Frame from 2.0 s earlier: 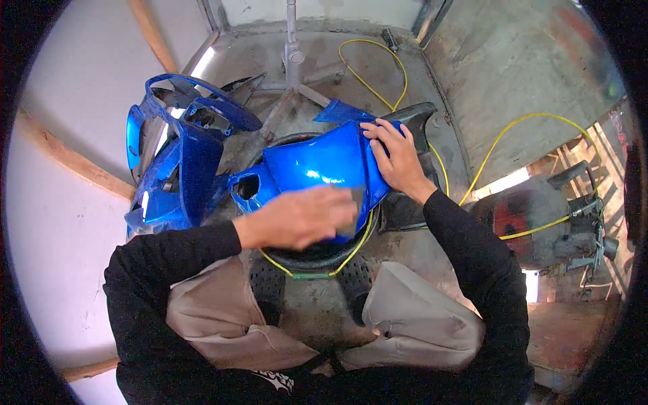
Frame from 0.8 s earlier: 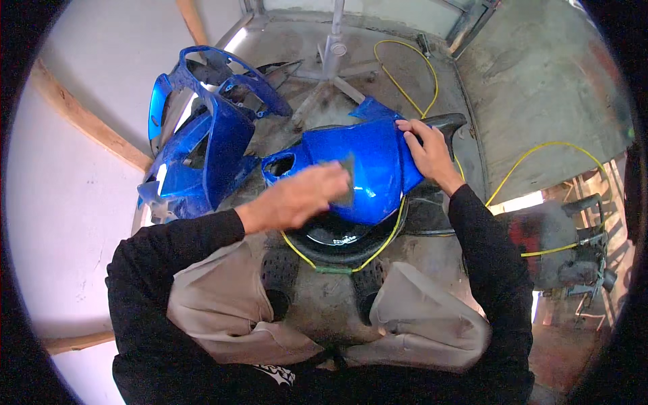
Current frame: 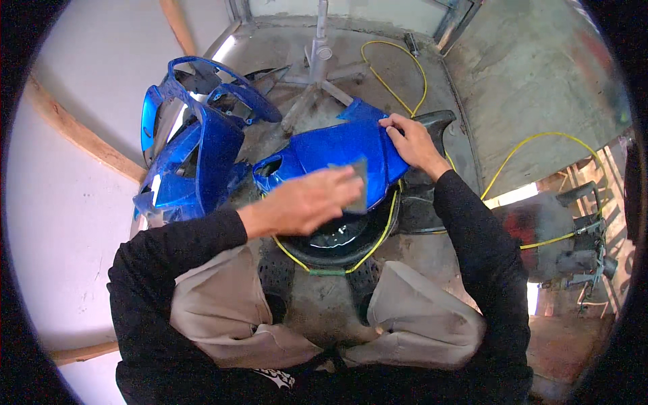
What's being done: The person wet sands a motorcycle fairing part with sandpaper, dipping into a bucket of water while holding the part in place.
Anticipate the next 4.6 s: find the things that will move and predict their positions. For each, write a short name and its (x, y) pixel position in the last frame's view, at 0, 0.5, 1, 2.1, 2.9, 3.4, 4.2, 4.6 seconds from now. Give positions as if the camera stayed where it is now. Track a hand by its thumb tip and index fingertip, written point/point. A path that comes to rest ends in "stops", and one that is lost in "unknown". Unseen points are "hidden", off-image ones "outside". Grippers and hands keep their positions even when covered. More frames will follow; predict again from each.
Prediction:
glossy blue curved fairing panel: (341, 156) (342, 164) (343, 165) (341, 167) (349, 186) (350, 195) (344, 191) (346, 201)
folded gray-green sandpaper: (352, 187) (306, 149) (329, 160) (317, 144) (355, 145) (359, 148) (366, 175) (355, 189)
left hand: (333, 213)/(356, 196) (308, 179)/(316, 155) (323, 185)/(335, 165) (325, 174)/(333, 151) (343, 152)/(350, 146) (347, 134)/(351, 136) (335, 138)/(327, 148) (336, 169)/(332, 158)
right hand: (389, 125)/(386, 121) (388, 126)/(385, 120) (389, 126)/(386, 120) (391, 129)/(387, 123) (400, 146)/(397, 135) (369, 164)/(377, 143) (389, 198)/(365, 179) (385, 203)/(364, 183)

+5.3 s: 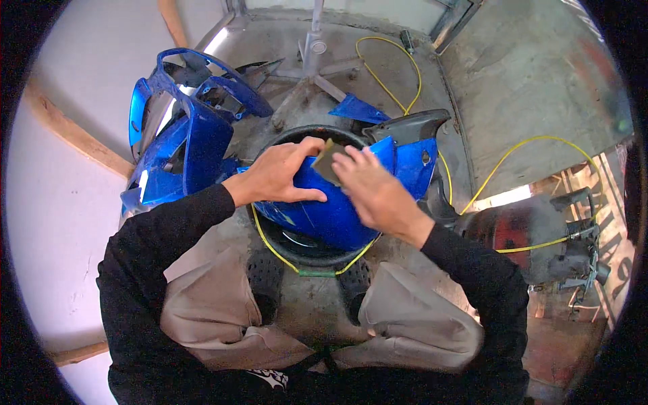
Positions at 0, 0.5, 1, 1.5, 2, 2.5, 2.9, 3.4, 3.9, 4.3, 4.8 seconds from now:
folded gray-green sandpaper: (332, 165) (327, 176) (356, 145) (364, 140) (330, 164) (330, 169) (329, 168) (354, 145) (366, 138) (369, 135) (338, 158)
left hand: (323, 197)/(327, 140) (321, 197)/(324, 120) (322, 197)/(327, 123) (323, 197)/(328, 124) (324, 196)/(329, 125) stops
right hand: (360, 182)/(349, 155) (357, 192)/(339, 167) (371, 170)/(364, 142) (365, 167)/(364, 137) (351, 188)/(343, 161) (356, 190)/(344, 162) (357, 186)/(347, 158) (364, 179)/(356, 151) (369, 167)/(366, 139) (372, 159)/(370, 132) (357, 186)/(348, 158)

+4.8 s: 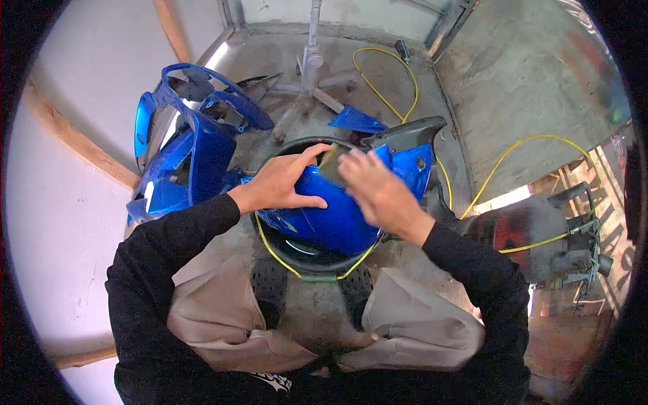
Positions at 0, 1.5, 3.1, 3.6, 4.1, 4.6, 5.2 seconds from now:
folded gray-green sandpaper: (336, 167) (364, 145) (358, 147) (363, 145) (343, 162) (340, 166) (352, 152)
right hand: (355, 194)/(345, 167) (369, 170)/(365, 145) (363, 178)/(356, 151) (367, 173)/(363, 146) (359, 187)/(353, 160) (361, 187)/(355, 161) (362, 178)/(356, 151)

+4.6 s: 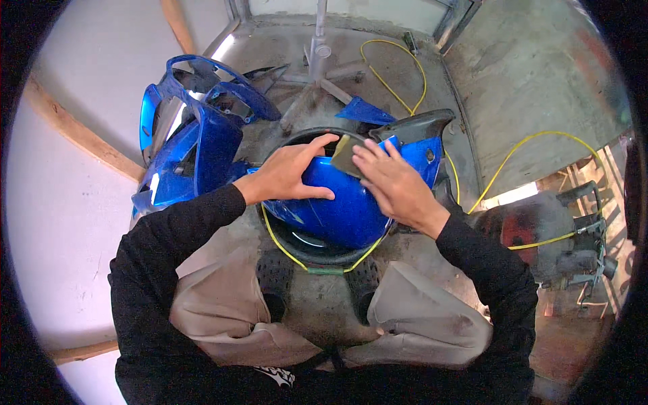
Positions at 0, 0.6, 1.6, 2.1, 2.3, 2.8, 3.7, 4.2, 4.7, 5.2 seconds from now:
folded gray-green sandpaper: (348, 157) (360, 143) (347, 158) (356, 144) (350, 150) (335, 166) (349, 151) (335, 162) (358, 174) (347, 170)
left hand: (332, 196)/(335, 132) (331, 196)/(335, 131) (331, 196)/(336, 130) (330, 196)/(336, 130) (330, 195)/(336, 130) (331, 195)/(335, 130) (344, 177)/(356, 130) (308, 174)/(328, 161) (329, 188)/(350, 176) (318, 186)/(337, 172)

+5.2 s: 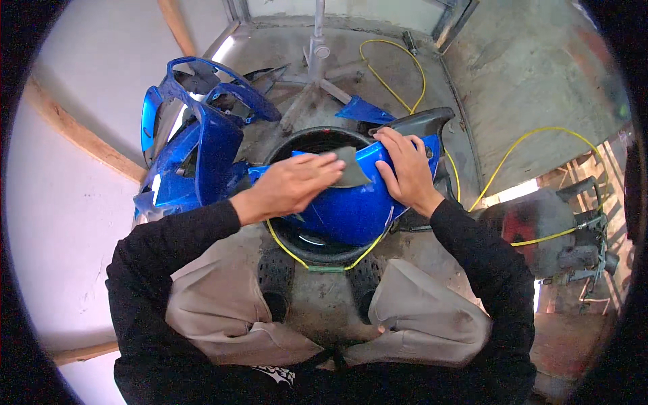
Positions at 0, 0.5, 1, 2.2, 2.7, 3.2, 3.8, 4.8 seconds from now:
glossy blue curved fairing panel: (343, 195) (342, 192) (342, 185) (340, 167) stops
folded gray-green sandpaper: (346, 168) (320, 158) (338, 211) (346, 203) (329, 160) (349, 218) (323, 158) (317, 155)
left hand: (318, 185)/(337, 170) (300, 180)/(316, 164) (304, 218)/(331, 210) (311, 201)/(338, 193) (311, 187)/(332, 171) (309, 214)/(339, 207) (297, 177)/(313, 162) (328, 201)/(334, 158)

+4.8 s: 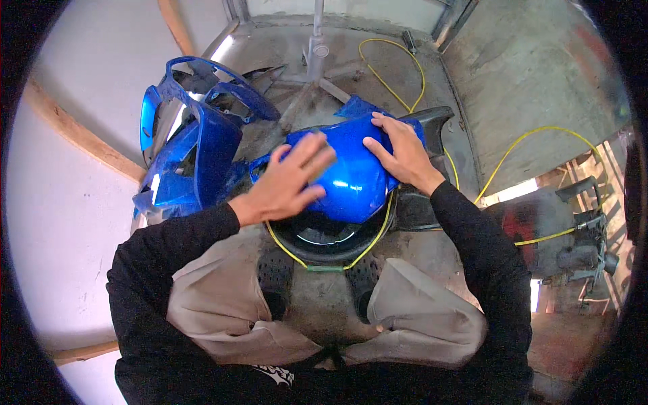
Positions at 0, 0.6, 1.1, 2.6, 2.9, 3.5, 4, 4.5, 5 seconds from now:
folded gray-green sandpaper: (316, 154) (342, 203) (320, 159) (343, 205) (336, 189) (325, 169) (332, 153) (357, 197) (343, 216)
left hand: (327, 201)/(333, 157) (326, 241)/(351, 199) (327, 209)/(337, 165) (330, 229)/(354, 193) (328, 217)/(340, 171) (330, 210)/(348, 172) (346, 197)/(357, 154) (344, 224)/(369, 193) (320, 242)/(350, 212)
right hand: (366, 140)/(377, 116) (369, 136)/(377, 113) (373, 135)/(377, 113) (376, 134)/(378, 115) stops

